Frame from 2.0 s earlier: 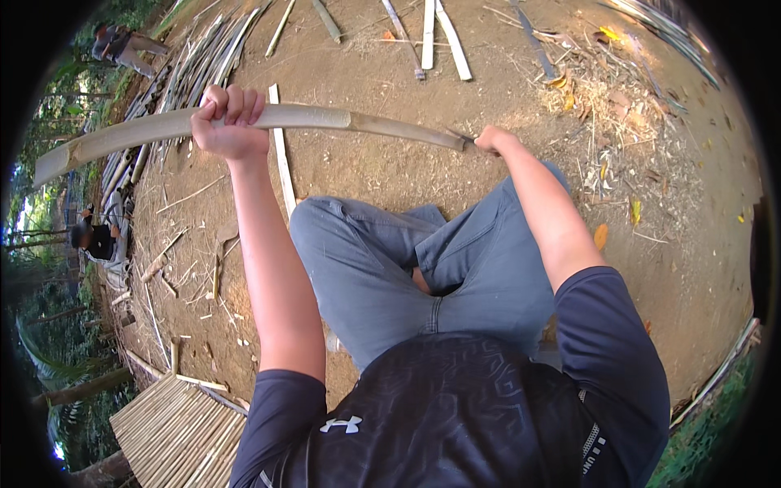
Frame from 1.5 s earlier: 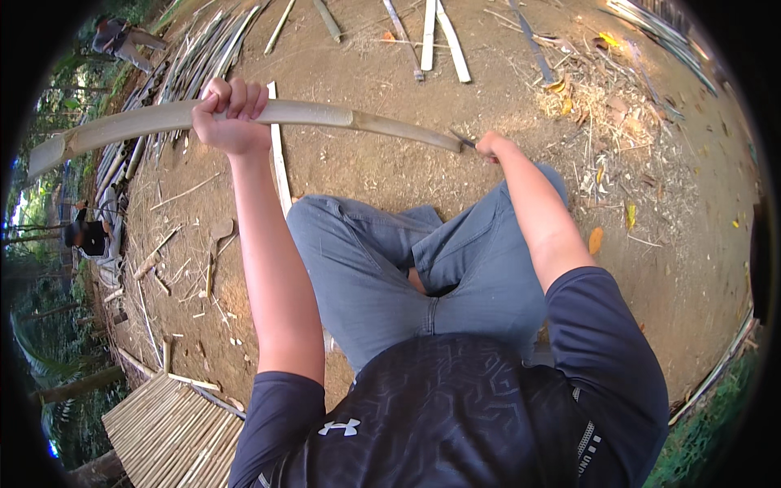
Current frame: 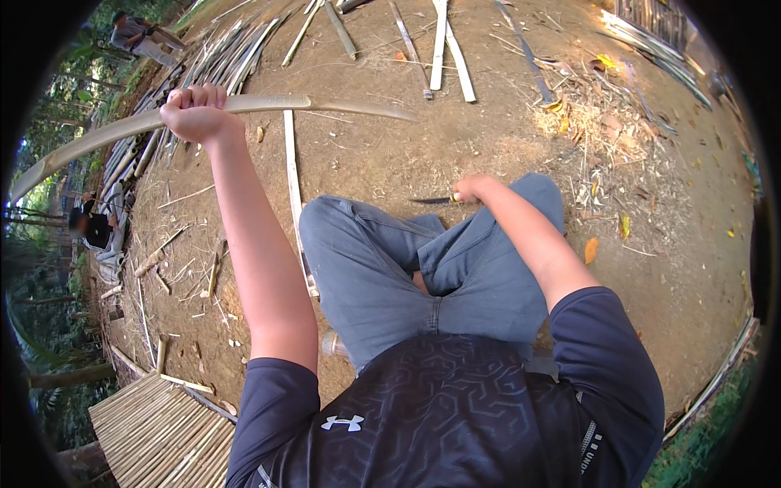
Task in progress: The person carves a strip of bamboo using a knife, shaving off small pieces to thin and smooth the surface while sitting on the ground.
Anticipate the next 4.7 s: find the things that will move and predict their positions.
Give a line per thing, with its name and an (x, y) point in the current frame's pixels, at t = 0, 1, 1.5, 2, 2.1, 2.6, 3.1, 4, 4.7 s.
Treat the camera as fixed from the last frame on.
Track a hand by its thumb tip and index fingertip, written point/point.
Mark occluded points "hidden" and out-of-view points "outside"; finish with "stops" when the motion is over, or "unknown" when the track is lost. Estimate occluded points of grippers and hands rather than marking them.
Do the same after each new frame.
long split bamboo strip: (250, 104) (281, 122) (284, 118) (282, 115) (285, 114) (288, 112) (308, 98) (302, 82) (310, 102)
yellow-handled knife: (444, 199) (508, 147) (505, 138) (552, 149) (551, 157) (510, 133) (489, 137) (484, 145) (415, 136)
left hand: (178, 98)/(186, 109) (213, 103)/(219, 117) (218, 98)/(222, 113) (218, 97)/(224, 109) (220, 95)/(226, 107) (229, 85)/(234, 103) (247, 52)/(254, 69) (252, 34)/(247, 43) (243, 51)/(260, 69)
right hand: (465, 198)/(461, 194) (510, 158)/(513, 157) (513, 150)/(515, 150) (552, 158)/(549, 162) (554, 158)/(551, 167) (508, 139)/(506, 146) (493, 154)/(499, 152) (491, 160)/(496, 154) (424, 149)/(422, 161)

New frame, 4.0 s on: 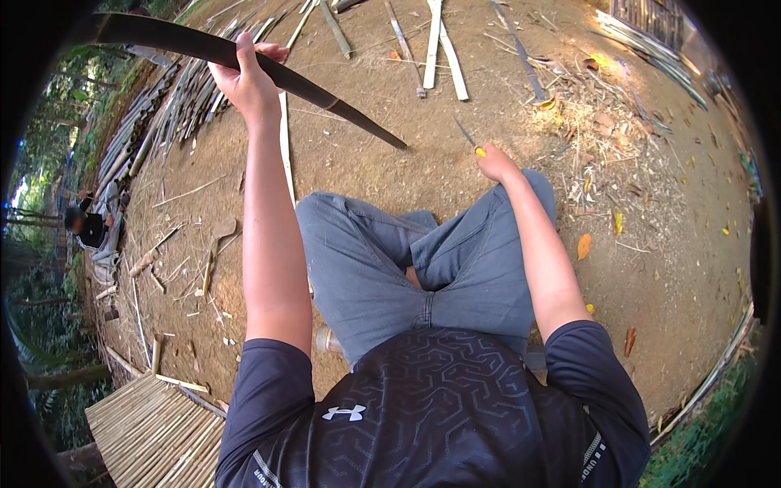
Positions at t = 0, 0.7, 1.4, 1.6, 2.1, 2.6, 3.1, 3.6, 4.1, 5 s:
long split bamboo strip: (293, 82) (301, 101) (279, 117) (283, 106) (292, 108) (298, 115) (316, 106) (315, 149) (310, 169) (306, 154)
yellow-handled knife: (472, 143) (404, 135) (364, 135) (429, 147) (443, 143) (426, 147) (477, 145) (429, 138) (380, 166) (404, 157)
left hand: (245, 35)/(240, 44) (235, 52)/(252, 69) (218, 78)/(228, 99) (221, 75)/(234, 90) (240, 64)/(246, 77) (252, 64)/(263, 85) (266, 49)/(286, 69) (260, 114)/(281, 134) (243, 150)/(262, 166) (233, 139)/(249, 154)
right hand: (479, 158)/(484, 152) (413, 147)/(411, 159) (370, 150)/(376, 163) (434, 154)/(442, 168) (445, 150)/(440, 160) (431, 153)/(426, 167) (478, 152)/(470, 159) (435, 151)/(436, 161) (389, 182)/(400, 188) (407, 170)/(418, 173)

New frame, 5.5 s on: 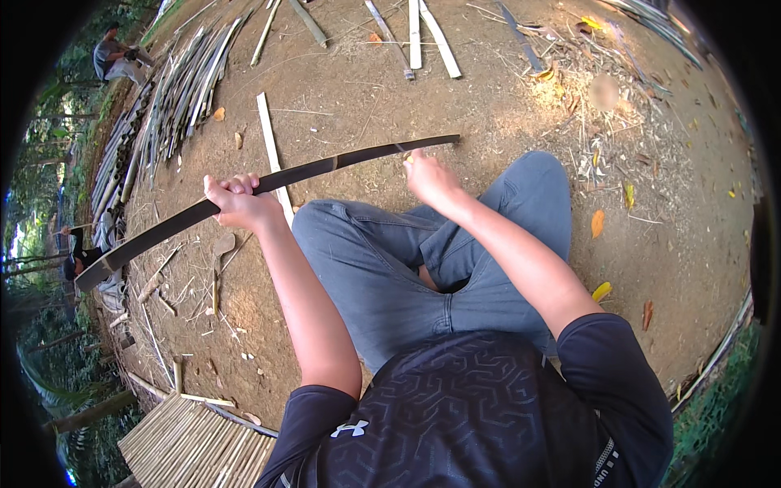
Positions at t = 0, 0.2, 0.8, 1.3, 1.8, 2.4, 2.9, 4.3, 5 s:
long split bamboo strip: (286, 177) (281, 182) (277, 185) (274, 183) (277, 182) (278, 177) (287, 159) stops
yellow-handled knife: (404, 151) (439, 143) (436, 144) (442, 142) (453, 140) (462, 145) (520, 103) (344, 153) (375, 143)
left hand: (206, 179)/(226, 190) (209, 187)/(225, 195) (211, 189)/(225, 197) (209, 186)/(223, 193) (208, 185)/(222, 192) (209, 181)/(223, 189) (214, 156)/(227, 167) stops
right hand: (409, 164)/(419, 164) (442, 154)/(448, 153) (440, 156)/(444, 153) (454, 154)/(455, 154) (456, 148)/(458, 147) (463, 157)/(465, 159) (506, 104)/(500, 110) (357, 164)/(369, 169) (377, 149)/(390, 154)

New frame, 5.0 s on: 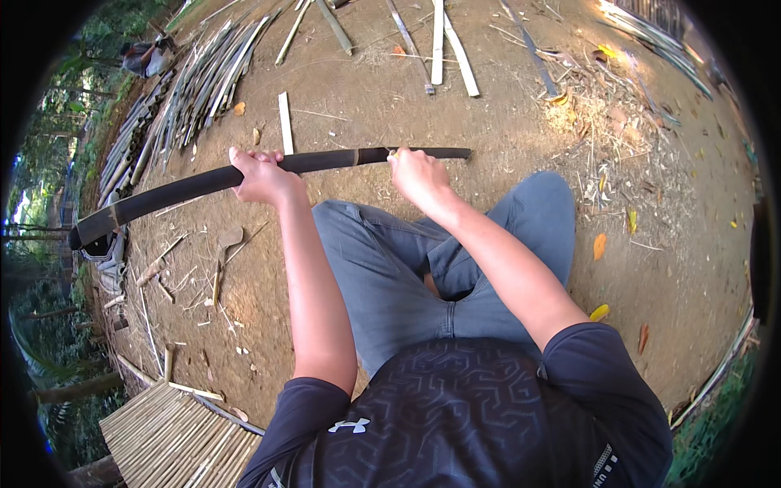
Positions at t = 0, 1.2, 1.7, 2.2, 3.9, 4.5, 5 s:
long split bamboo strip: (305, 162) (318, 140) (316, 137) (322, 133) (318, 138) (334, 130) (341, 116)
yellow-handled knife: (390, 152) (461, 158) (404, 125) (396, 133) (384, 131) (422, 132) (416, 125)
left hand: (234, 151)/(250, 161) (256, 106)/(279, 118) (263, 95)/(286, 103) (261, 90)/(286, 103) (253, 96)/(278, 107) (274, 74)/(297, 93) (283, 58)/(305, 74)
right hand: (391, 158)/(404, 165) (462, 172)/(466, 176) (417, 142)/(423, 154) (413, 152)/(420, 158) (406, 146)/(417, 152) (436, 144)/(439, 155) (423, 140)/(430, 147)

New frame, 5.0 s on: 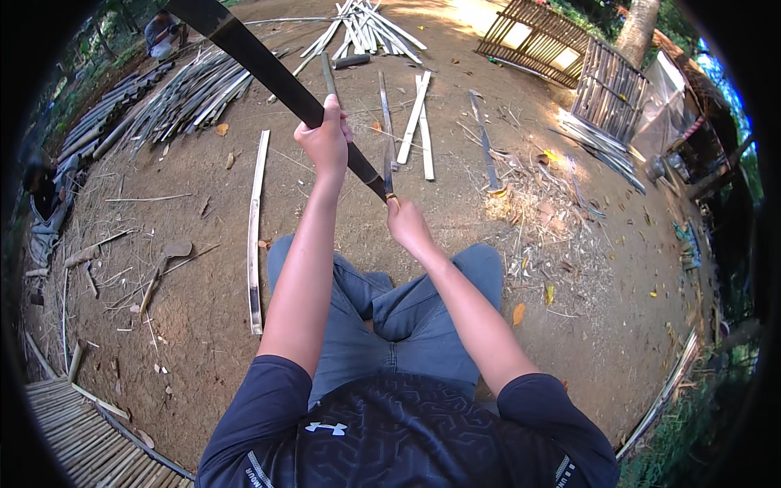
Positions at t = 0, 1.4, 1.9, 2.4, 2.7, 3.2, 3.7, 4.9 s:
long split bamboo strip: (354, 159) (341, 160) (333, 159) (324, 157) (309, 164) (319, 159) (322, 156) (324, 153)
yellow-handled knife: (389, 188) (384, 199) (389, 204) (386, 203) (377, 204) (401, 210) (392, 215) (411, 237)
left hand: (334, 97)/(340, 117) (317, 102)/(323, 121) (303, 100)/(311, 117) (288, 104)/(296, 120) (268, 116)/(278, 130) (282, 110)/(291, 124) (285, 104)/(290, 119) (287, 97)/(290, 112)
right hand: (392, 200)/(394, 209) (390, 212)/(397, 218) (395, 217)/(401, 223) (387, 216)/(392, 222) (378, 213)/(385, 218) (402, 222)/(407, 227) (395, 232)/(398, 235) (403, 250)/(402, 251)

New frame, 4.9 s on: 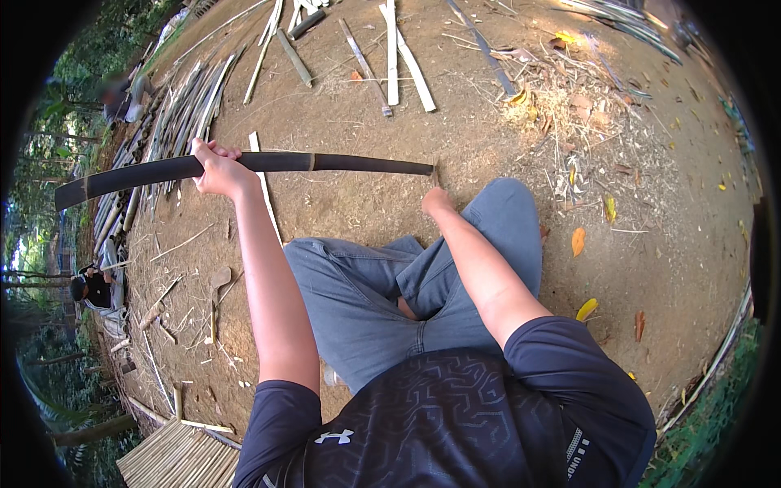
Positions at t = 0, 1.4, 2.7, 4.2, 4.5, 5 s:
long split bamboo strip: (269, 161) (274, 167) (272, 188) (192, 172) (186, 175) (208, 184)
yellow-handled knife: (436, 181) (444, 182) (434, 186) (386, 194) (473, 147) (452, 162)
left hand: (197, 139)/(210, 148) (201, 140)/(220, 149) (206, 163)/(228, 170) (126, 167)/(143, 170) (127, 173)/(144, 174) (145, 169)/(163, 174)
right hand: (430, 198)/(432, 198) (435, 200)/(439, 198) (434, 195)/(430, 206) (399, 203)/(403, 201) (467, 159)/(469, 161) (458, 172)/(464, 167)

